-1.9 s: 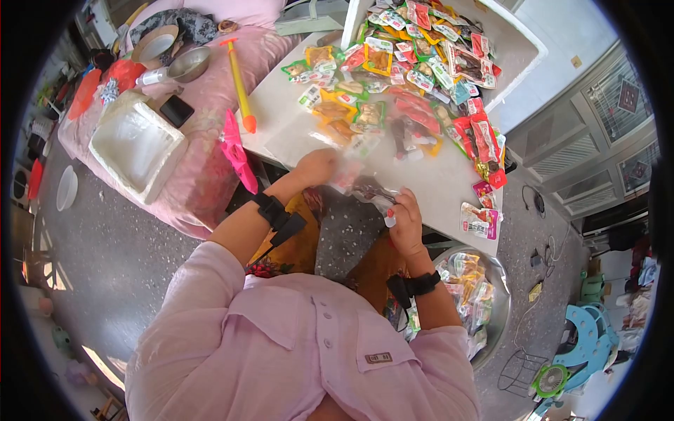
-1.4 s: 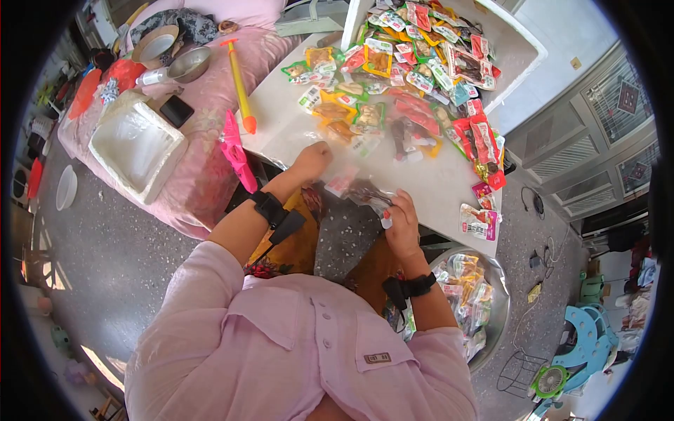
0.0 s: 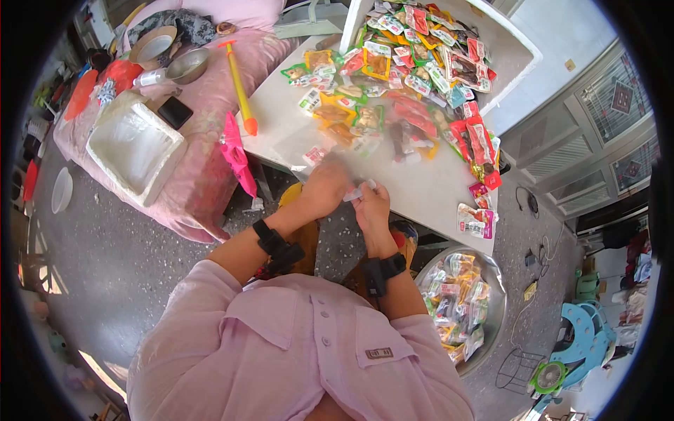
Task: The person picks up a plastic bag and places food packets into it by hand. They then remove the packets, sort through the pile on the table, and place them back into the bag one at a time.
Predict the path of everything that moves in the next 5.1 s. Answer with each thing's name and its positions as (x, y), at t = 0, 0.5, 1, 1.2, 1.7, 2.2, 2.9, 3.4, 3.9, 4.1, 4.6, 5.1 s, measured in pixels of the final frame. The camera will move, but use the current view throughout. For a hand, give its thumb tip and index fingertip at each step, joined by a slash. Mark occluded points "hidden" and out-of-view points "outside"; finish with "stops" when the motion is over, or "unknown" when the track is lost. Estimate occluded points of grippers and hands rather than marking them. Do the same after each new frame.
dark meat snack packet: (329, 168) (308, 153) (305, 141) stops
dark meat snack packet: (397, 138) (397, 138) (397, 138) (394, 137) (404, 173) (368, 193) (317, 165) (300, 153) stops
dark meat snack packet: (414, 136) (414, 136) (414, 136) (414, 136) (414, 136) (414, 136) (414, 136) (414, 136) (411, 130) (405, 125) (395, 136) (387, 193)
left hand: (344, 188)/(346, 184) (339, 191)/(341, 187) (334, 185)/(336, 177) (330, 185)/(331, 178) (327, 180)/(329, 177) (333, 182)/(334, 179) (333, 192)/(337, 185) (332, 187)/(334, 180) (338, 182)/(339, 176) (338, 183)/(341, 176) (338, 182)/(340, 177) (334, 183)/(335, 179)
right hand: (363, 183)/(364, 179) (349, 177)/(348, 176) (414, 153)/(425, 149) (406, 158)/(414, 155) (434, 189)/(432, 188) (399, 202)/(398, 199) (344, 185)/(343, 185) (371, 175)/(369, 173) (422, 138)/(424, 139) (415, 132)/(416, 133) (423, 149)/(421, 142) (423, 214)/(424, 216)

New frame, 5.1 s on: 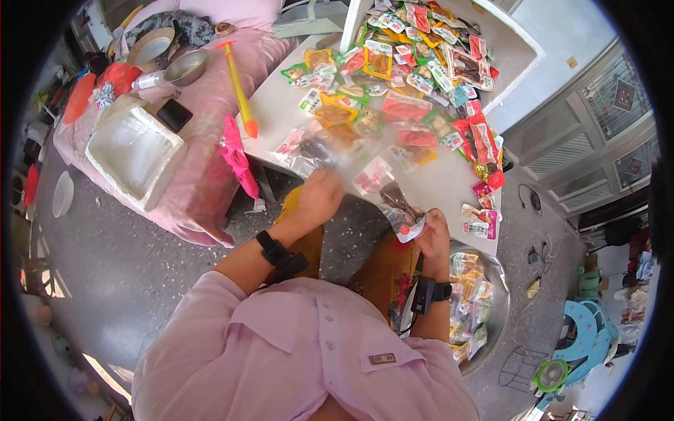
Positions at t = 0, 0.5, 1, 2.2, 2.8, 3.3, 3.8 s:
clear plastic bag: (313, 154) (315, 156) (318, 160) (326, 160) (331, 149) stops
dark meat snack packet: (391, 196) (371, 205) (331, 164) (319, 152) (327, 142) stops
left hand: (337, 186)/(338, 182) (334, 189)/(335, 185) (334, 196)/(338, 191) (320, 200)/(328, 181) (333, 193)/(337, 166) (327, 196)/(329, 179) (334, 196)/(332, 176)
right hand: (427, 217)/(428, 218) (413, 217)/(412, 217) (370, 182)/(371, 186) (370, 171)/(373, 163) (360, 166)/(360, 166) (354, 164)/(357, 153) (349, 171)/(350, 152)

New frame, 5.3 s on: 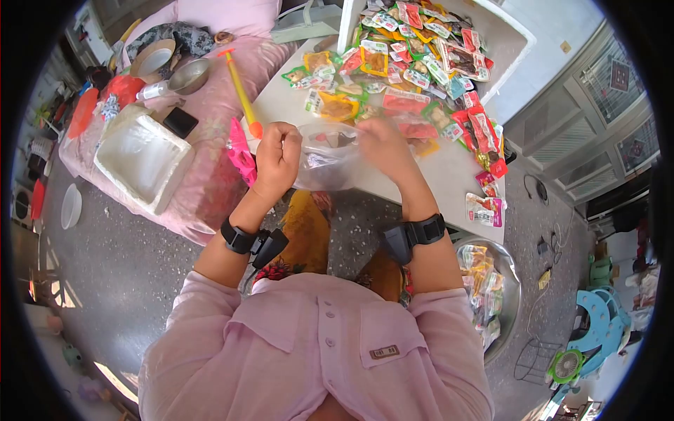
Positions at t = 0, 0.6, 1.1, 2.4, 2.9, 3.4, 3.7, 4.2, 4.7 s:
clear plastic bag: (327, 157) (335, 183) (336, 209) (351, 255) (394, 268) (491, 324) (468, 312) hidden hidden
left hand: (292, 134)/(292, 133) (312, 194)/(310, 177) (325, 189)/(326, 187) (348, 262)/(355, 248) (349, 249)/(356, 226) (326, 226)/(331, 216) (324, 226)/(327, 217) (275, 186)/(273, 177) (153, 166)/(145, 159)
right hand: (363, 135)/(359, 127) (366, 155)/(360, 158) (344, 219)/(350, 194) (367, 258)/(363, 249) (416, 278)/(414, 270) (487, 331)/(492, 331) (456, 320)/(459, 320) (419, 232)/(423, 225) (396, 233)/(397, 225)

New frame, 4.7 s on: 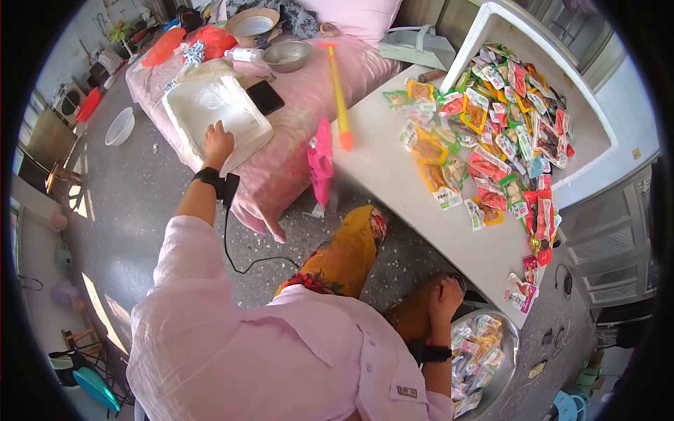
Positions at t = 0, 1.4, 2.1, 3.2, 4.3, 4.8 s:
clear plastic bag: hidden (337, 148) (372, 215) (390, 180) (401, 191) (404, 187)
yellow snack packet: (437, 182) (437, 182) (437, 182) (437, 182) (441, 238) (414, 201)
left hand: (226, 132)/(219, 121) (348, 188)/(346, 187) (387, 236)/(385, 240) (405, 214)/(403, 211) (421, 214)/(418, 213) (428, 222)/(424, 221)
right hand: (439, 288)/(442, 282) (423, 255)/(426, 250) (403, 239)/(396, 239) (445, 206)/(445, 202) (459, 246)/(459, 234) (431, 224)/(430, 225)

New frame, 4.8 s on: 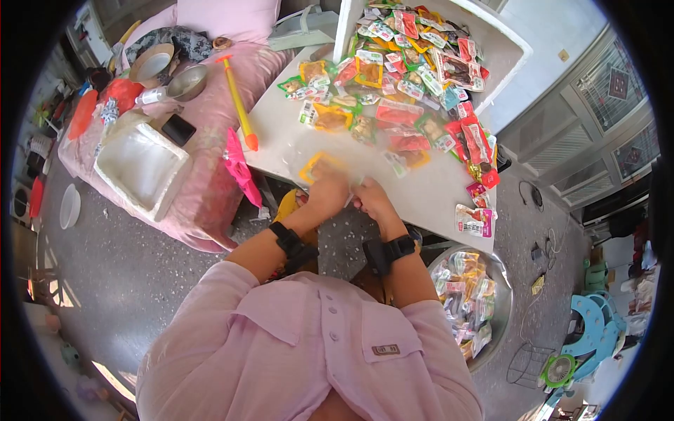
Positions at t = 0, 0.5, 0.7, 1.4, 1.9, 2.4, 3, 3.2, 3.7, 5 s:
clear plastic bag: (316, 163) (316, 155) (318, 157) (317, 159) (320, 162) (322, 163) (318, 169) (324, 178) (324, 178) (319, 168)
yellow snack packet: (324, 173) (316, 151) (317, 152) (316, 154) (319, 157) (319, 157) (312, 153) (319, 160) stops
yellow snack packet: (406, 161) (406, 161) (410, 159) (412, 185) (380, 192) (361, 181) (315, 175) (326, 182) (326, 182) (312, 173)
yellow snack packet: (326, 118) (326, 118) (326, 118) (326, 118) (326, 118) (326, 118) (326, 118) (327, 116) (326, 116) (392, 201)
left hand: (346, 186)/(342, 186) (337, 181)/(334, 181) (339, 183)/(336, 183) (338, 188)/(335, 187) (346, 185)/(344, 185) (358, 186)/(355, 184) (351, 180)/(349, 174) (312, 130)/(310, 122) (305, 112)/(307, 108) (348, 198)/(344, 198)
right hand: (350, 187)/(351, 188) (354, 176)/(353, 172) (385, 170)/(391, 157) (432, 200)/(430, 194) (400, 203)/(398, 194) (375, 192)/(374, 183) (364, 191)/(362, 188) (369, 190)/(369, 186) (368, 191)/(371, 185) (411, 215)/(408, 204)

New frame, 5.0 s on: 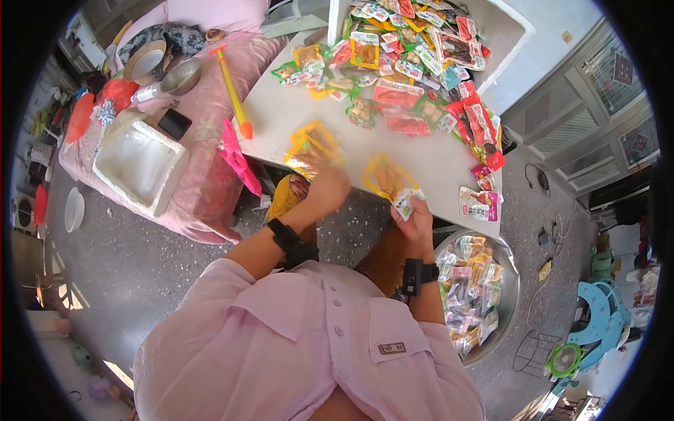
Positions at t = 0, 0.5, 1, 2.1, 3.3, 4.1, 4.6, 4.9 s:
clear plastic bag: (315, 153) (316, 153) (317, 153) (317, 152) (319, 155) (427, 248) (469, 288) (485, 274)
yellow snack packet: (393, 184) (375, 188) (351, 175) (357, 183) hidden hidden hidden hidden
left hand: (346, 183)/(342, 183) (350, 183)/(349, 180) (347, 187)/(346, 184) (346, 189)/(346, 185) (322, 142)/(328, 138) (328, 197)/(334, 197) (308, 208)/(311, 200) (310, 208)/(313, 200)
right hand: (412, 198)/(410, 187) (387, 193)/(383, 181) (363, 183)/(361, 177) (378, 189)/(376, 191) (390, 159)/(407, 133) (445, 253)/(445, 251) (483, 291)/(483, 293) (509, 275)/(509, 276)

